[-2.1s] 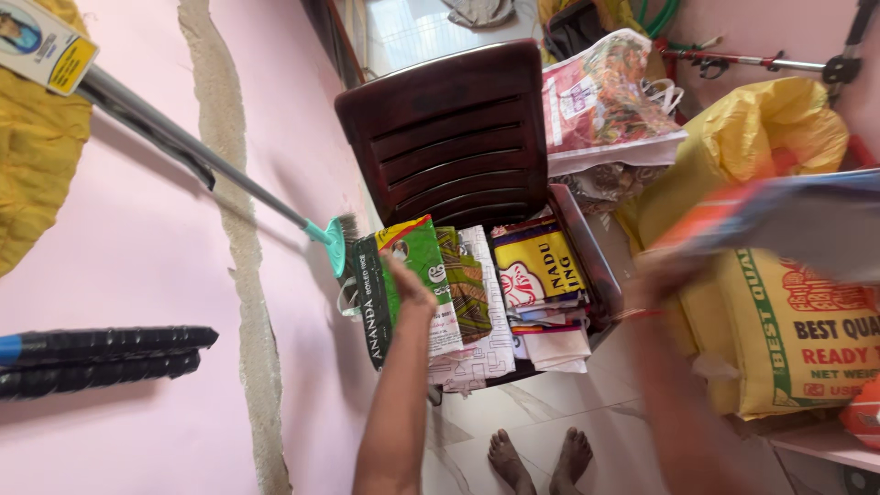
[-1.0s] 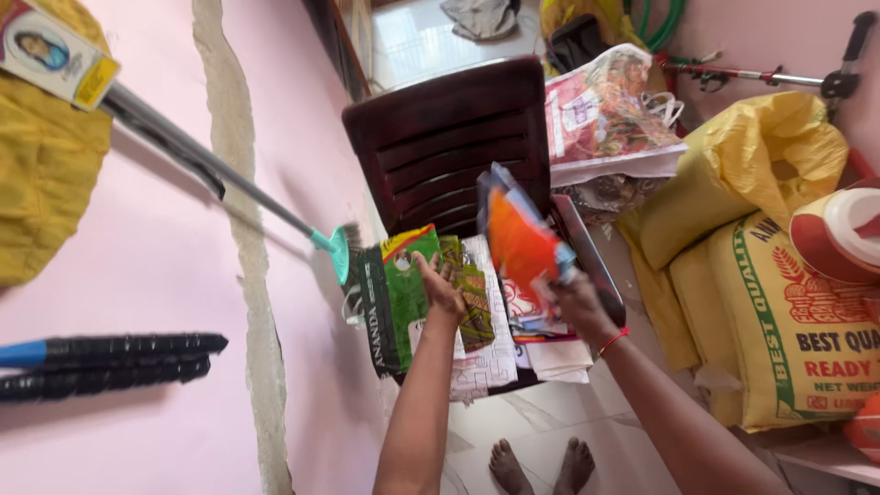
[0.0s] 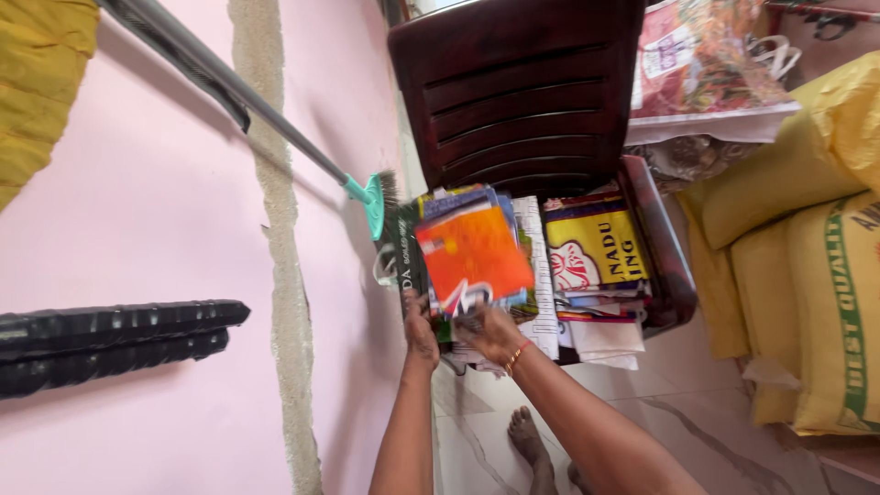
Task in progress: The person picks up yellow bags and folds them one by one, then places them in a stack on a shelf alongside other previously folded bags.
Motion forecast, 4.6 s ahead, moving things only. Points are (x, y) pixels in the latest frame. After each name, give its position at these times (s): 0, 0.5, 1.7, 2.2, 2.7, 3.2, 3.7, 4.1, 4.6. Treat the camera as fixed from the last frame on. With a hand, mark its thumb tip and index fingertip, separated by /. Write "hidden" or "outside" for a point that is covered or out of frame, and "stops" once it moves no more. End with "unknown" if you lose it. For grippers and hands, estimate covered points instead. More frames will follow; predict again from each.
bundle of folded bags with orange top: (472, 253) (459, 276) stops
folded yellow and purple printed bags: (594, 249) (594, 249) (660, 206) outside (843, 130) hidden hidden hidden hidden
left hand: (417, 297)/(435, 294) (443, 307)/(430, 306) (458, 310)/(439, 294) (548, 286)/(540, 275) (523, 278)/(519, 276) (601, 312)/(596, 296) (685, 359)/(699, 352) (845, 426)/outside outside
right hand: (476, 302)/(467, 307) (510, 324)/(505, 331) (604, 250)/(606, 249) (578, 308)/(575, 288) (602, 323)/(600, 316) (601, 318)/(626, 266) (676, 469)/(759, 371) outside outside

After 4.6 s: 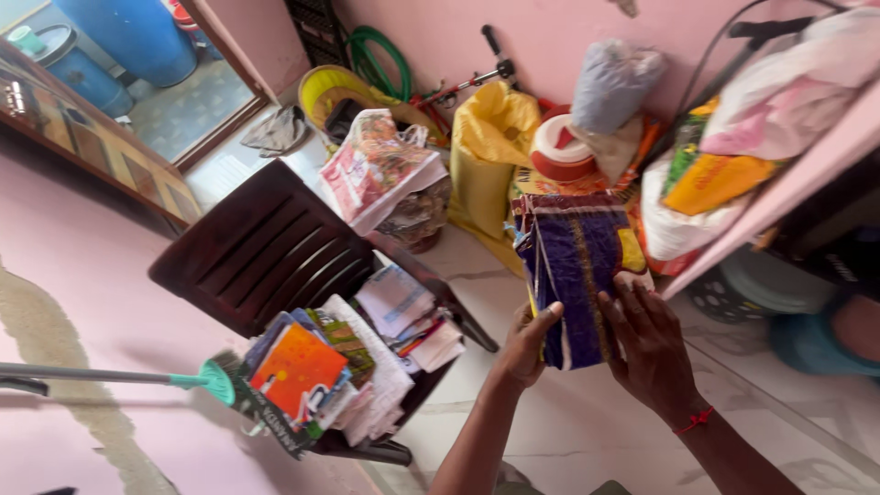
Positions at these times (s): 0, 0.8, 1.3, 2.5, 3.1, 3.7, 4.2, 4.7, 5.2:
folded yellow and purple printed bags: (583, 279) (792, 214) (766, 230) hidden hidden outside outside outside outside
left hand: (556, 308)/(568, 294) (666, 278)/(619, 238) (654, 272)/(645, 221) outside unknown
right hand: (606, 329)/(604, 292) (815, 286)/(784, 258) (818, 337)/(829, 309) unknown

